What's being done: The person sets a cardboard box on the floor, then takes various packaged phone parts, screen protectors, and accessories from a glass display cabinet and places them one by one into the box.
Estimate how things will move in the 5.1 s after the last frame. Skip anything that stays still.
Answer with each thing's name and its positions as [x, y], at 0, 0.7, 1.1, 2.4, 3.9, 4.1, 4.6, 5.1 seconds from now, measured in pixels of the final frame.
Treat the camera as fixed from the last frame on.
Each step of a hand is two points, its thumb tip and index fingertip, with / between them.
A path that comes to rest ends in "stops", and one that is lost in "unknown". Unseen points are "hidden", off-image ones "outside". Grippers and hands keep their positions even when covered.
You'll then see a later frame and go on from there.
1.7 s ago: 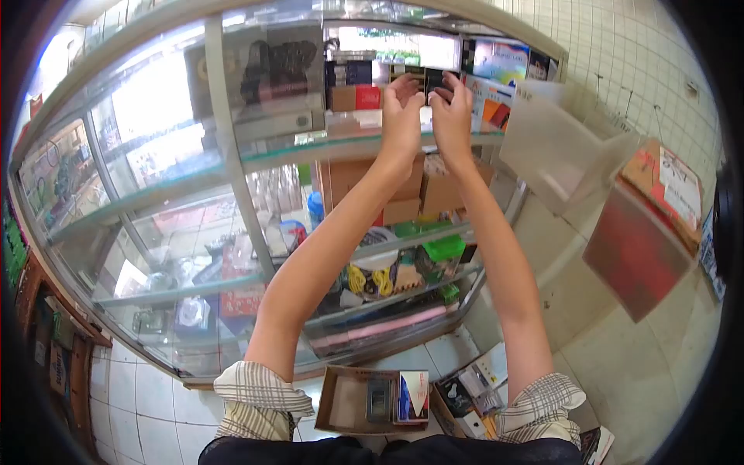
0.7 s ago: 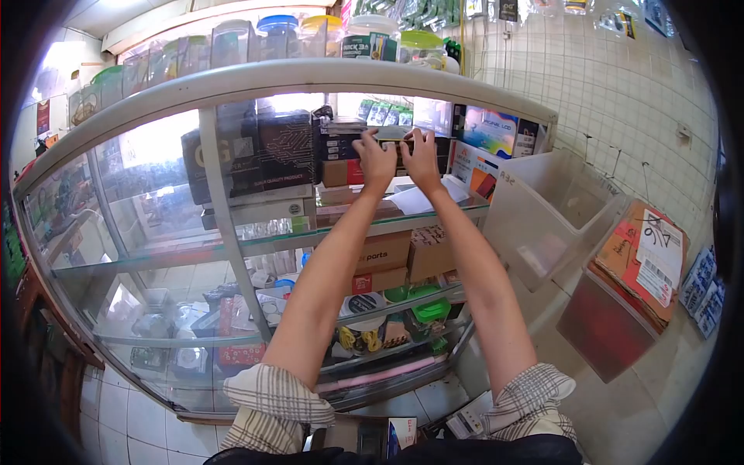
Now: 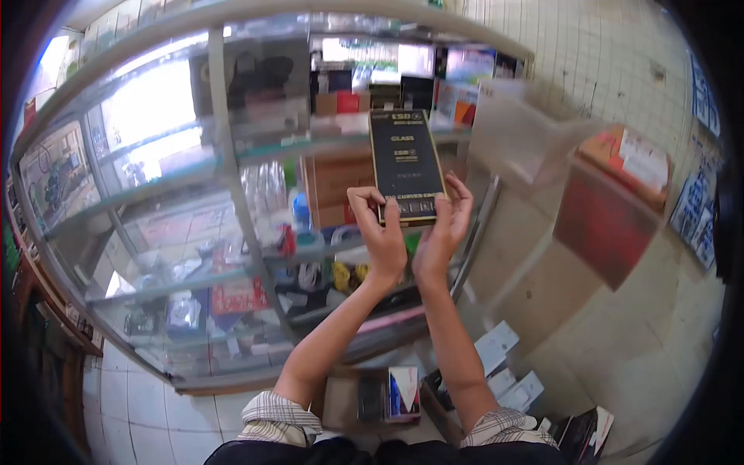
black and yellow ESD glass box: [407, 165] [360, 392] [369, 395] stops
black and yellow ESD glass box: hidden hidden hidden [383, 107] [383, 79] [385, 80] [393, 89] [395, 90]
left hand: [387, 199]/[377, 197] [352, 412]/[347, 398] [359, 411]/[361, 395] [409, 144]/[404, 118] [378, 89]/[367, 74] [391, 85]/[383, 70] [380, 73]/[370, 79] [386, 83]/[376, 86]
right hand: [442, 193]/[452, 177] [363, 415]/[369, 400] [367, 409]/[372, 395] [431, 148]/[432, 127] [394, 93]/[403, 81] [397, 83]/[407, 82] [401, 83]/[401, 87] [401, 82]/[410, 89]

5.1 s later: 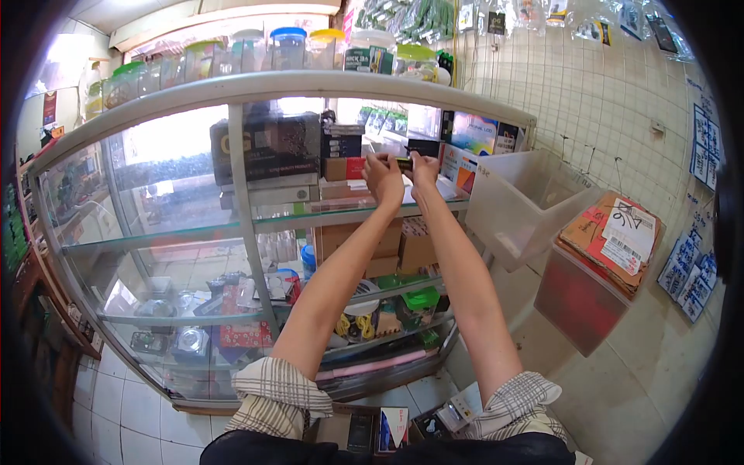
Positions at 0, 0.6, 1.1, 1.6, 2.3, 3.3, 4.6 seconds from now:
black and yellow ESD glass box: [400, 163] [416, 216] [363, 432] [353, 434] [363, 427] stops
left hand: [392, 155]/[383, 156] [395, 225]/[386, 208] [346, 437]/[339, 417] [341, 445]/[341, 434] [357, 431]/[351, 422] [397, 157]/[397, 140] [385, 168]/[385, 161]
right hand: [407, 151]/[415, 156] [442, 246]/[452, 244] [374, 448]/[387, 428] [358, 451]/[366, 436] [363, 443]/[366, 431] [416, 166]/[419, 151] [411, 168]/[400, 161]

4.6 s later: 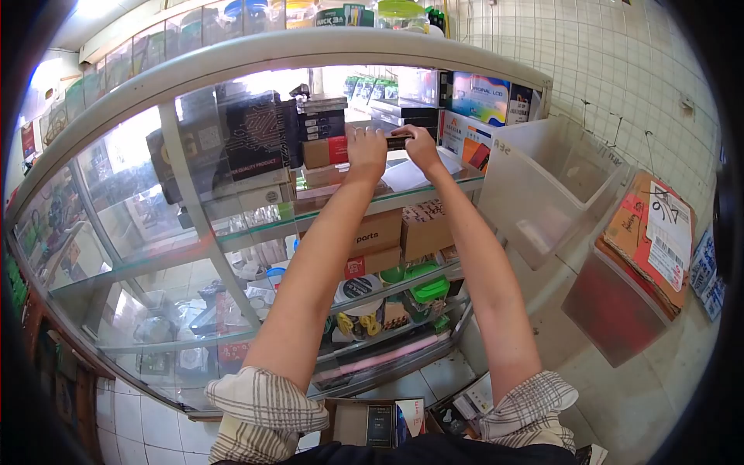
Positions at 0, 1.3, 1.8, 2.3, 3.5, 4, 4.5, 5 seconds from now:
black and yellow ESD glass box: [392, 139] [378, 426] [371, 430] [380, 418] [379, 425] stops
black and yellow ESD glass box: hidden hidden hidden hidden hidden [381, 145] [398, 152] [398, 180]
left hand: [376, 145]/[375, 137] [362, 451]/[353, 429] [357, 444]/[354, 431] [371, 435]/[364, 425] [388, 158]/[386, 134] [379, 159]/[375, 141] [398, 157]/[385, 141] [408, 199]/[408, 168]
right hand: [407, 143]/[393, 135] [399, 452]/[397, 449] [374, 454]/[376, 441] [376, 446]/[375, 432] [386, 163]/[390, 139] [381, 156]/[389, 138] [403, 158]/[407, 150] [417, 193]/[423, 187]

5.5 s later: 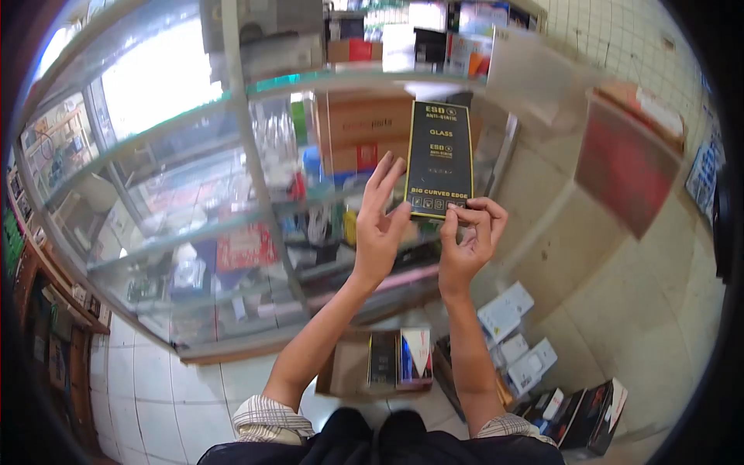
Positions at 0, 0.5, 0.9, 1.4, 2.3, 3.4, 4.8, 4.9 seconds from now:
black and yellow ESD glass box: [439, 159] [372, 363] [383, 356] [385, 353] [384, 359] stops
blue screen protector box: [430, 35] [430, 35] [430, 35] [430, 35] [430, 35] [415, 32] [370, 349] [357, 366]
left hand: [420, 208]/[405, 162] [359, 381]/[353, 367] [370, 371]/[367, 360] [379, 367]/[370, 356] [442, 40]/[431, 21] [410, 21]/[392, 23] [355, 364]/[348, 345] [343, 374]/[338, 359]
right hand: [445, 212]/[455, 210] [378, 395]/[383, 389] [383, 390]/[384, 375] [384, 381]/[382, 366] [443, 34]/[444, 21] [408, 35]/[420, 22] [383, 367]/[389, 350] [369, 377]/[371, 365]

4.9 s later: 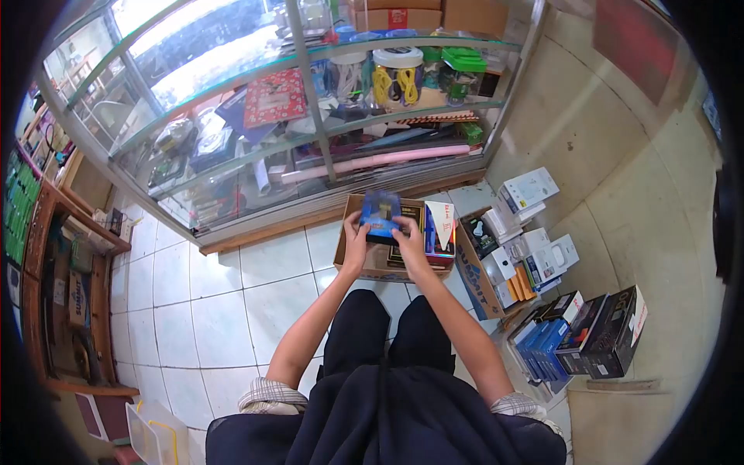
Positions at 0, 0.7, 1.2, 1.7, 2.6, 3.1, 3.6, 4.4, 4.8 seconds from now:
blue screen protector box: [380, 216] [371, 231] [376, 234] stops
left hand: [366, 223]/[361, 210] [360, 244]/[356, 239] [369, 242]/[370, 245] [392, 164]/[386, 142] outside outside outside outside [420, 20]/outside
right hand: [392, 230]/[395, 218] [373, 252]/[375, 238] [373, 253]/[377, 246] [403, 167]/[406, 146] outside outside outside outside [469, 16]/[471, 8]

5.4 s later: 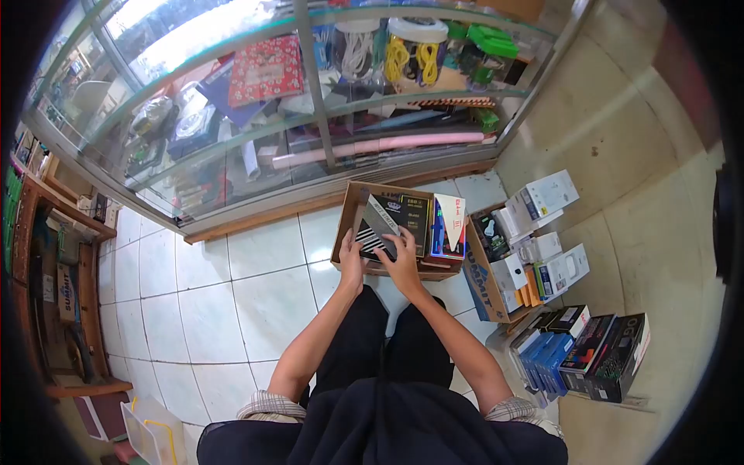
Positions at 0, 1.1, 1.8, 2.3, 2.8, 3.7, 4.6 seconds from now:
gray striped anti-static box: [378, 229] [379, 217] [388, 208] [388, 208] [388, 208] [388, 208] hidden
gray striped anti-static box: hidden hidden hidden outside outside [454, 104] [379, 219]

